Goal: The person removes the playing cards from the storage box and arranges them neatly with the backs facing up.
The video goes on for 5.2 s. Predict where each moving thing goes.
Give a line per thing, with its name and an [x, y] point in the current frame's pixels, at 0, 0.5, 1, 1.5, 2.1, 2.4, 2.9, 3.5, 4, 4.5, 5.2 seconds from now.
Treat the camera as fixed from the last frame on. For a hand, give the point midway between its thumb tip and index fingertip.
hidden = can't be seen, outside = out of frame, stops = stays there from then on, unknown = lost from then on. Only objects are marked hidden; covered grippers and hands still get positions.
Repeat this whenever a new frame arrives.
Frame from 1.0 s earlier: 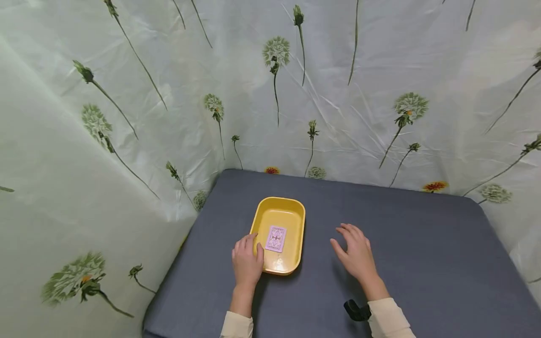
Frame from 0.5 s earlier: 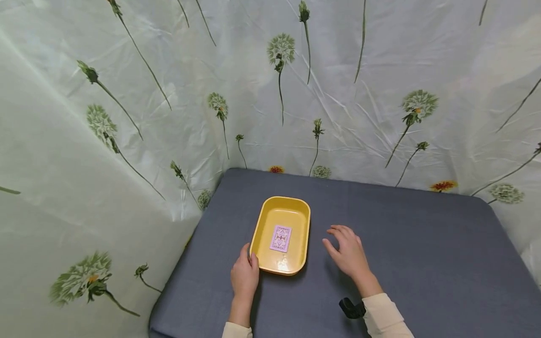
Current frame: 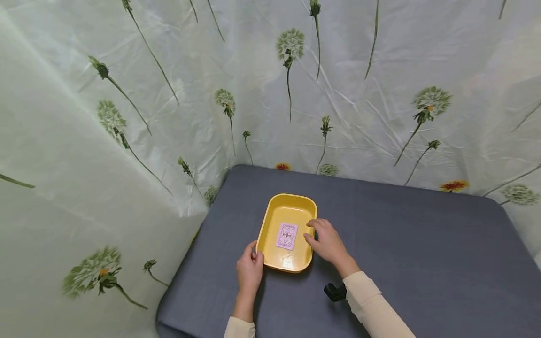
pink-backed playing card: [287, 236] [287, 236] [284, 236] [284, 237] [288, 229] [301, 220] [326, 218] [331, 231] [330, 239] stops
right hand: [304, 233] [286, 240] [285, 243] [285, 242] [287, 235] [300, 225] [326, 221] [330, 233] [329, 242] [329, 244] [300, 228]

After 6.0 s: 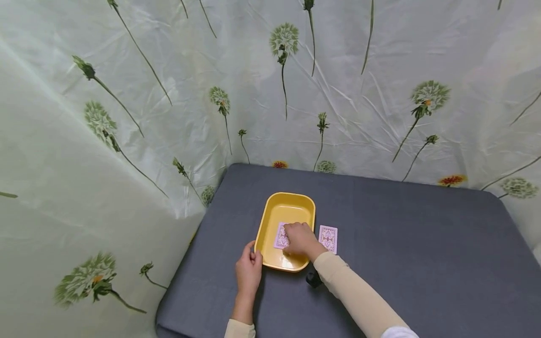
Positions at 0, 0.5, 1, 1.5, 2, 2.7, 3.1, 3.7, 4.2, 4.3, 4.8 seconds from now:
pink-backed playing card: [283, 236] [282, 235] [283, 235] [282, 234] [288, 229] [312, 223] [328, 224] [345, 233] [350, 241] stops
right hand: [282, 242] [283, 239] [283, 237] [282, 238] [286, 232] [310, 224] [329, 226] [345, 235] [350, 244] stops

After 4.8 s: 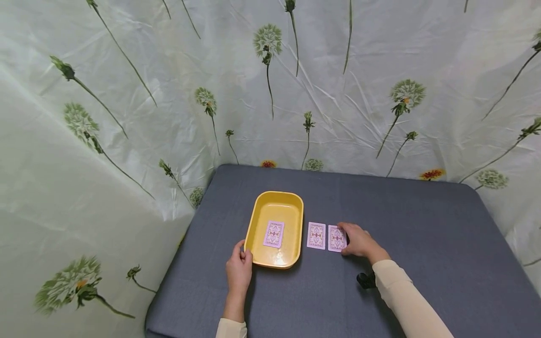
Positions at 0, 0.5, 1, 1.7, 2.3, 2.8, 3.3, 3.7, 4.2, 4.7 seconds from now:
right hand: [338, 240] [337, 241] [329, 227] [299, 224] [279, 230] [274, 239] stops

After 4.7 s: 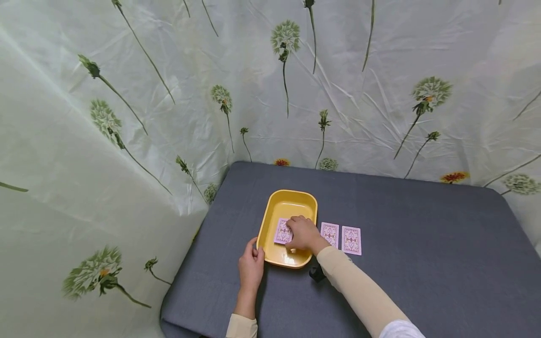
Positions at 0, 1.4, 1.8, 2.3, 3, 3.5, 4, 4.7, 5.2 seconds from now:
pink-backed playing card: [284, 231] [303, 223] [312, 221] [324, 221] [345, 228] [364, 232] [375, 241] stops
right hand: [284, 237] [302, 227] [312, 224] [324, 225] [346, 230] [366, 233] [375, 241] [377, 244] [374, 246]

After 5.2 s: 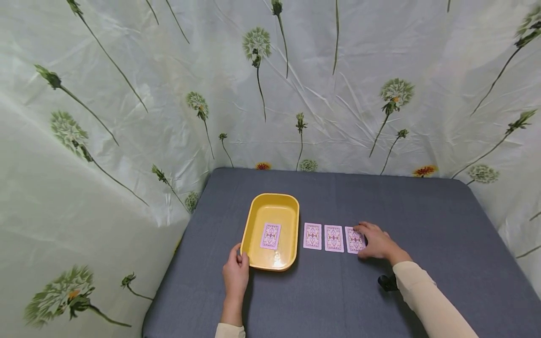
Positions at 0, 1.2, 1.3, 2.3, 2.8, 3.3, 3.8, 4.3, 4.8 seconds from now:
pink-backed playing card: [270, 236] [270, 236] [270, 236] [268, 235] [268, 237] [268, 236] [269, 233] [273, 226] [289, 220]
right hand: [354, 243] [284, 227] [280, 230] [266, 237] [268, 238] [270, 237] [269, 237] [273, 228] [289, 222]

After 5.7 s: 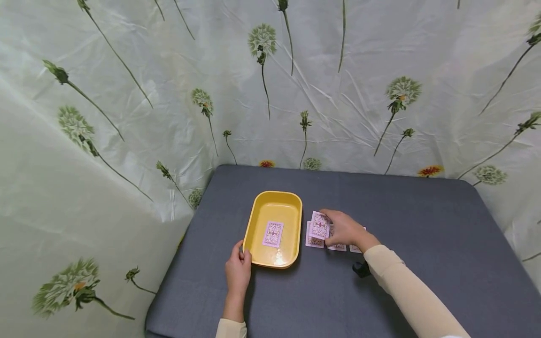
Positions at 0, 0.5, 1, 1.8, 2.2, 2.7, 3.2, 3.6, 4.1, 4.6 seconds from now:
pink-backed playing card: [320, 225] [337, 229] [360, 231] [380, 239] stops
right hand: [320, 227] [338, 231] [361, 234] [380, 242] [384, 243] [382, 244] [377, 230] [354, 223] [328, 221] [300, 220]

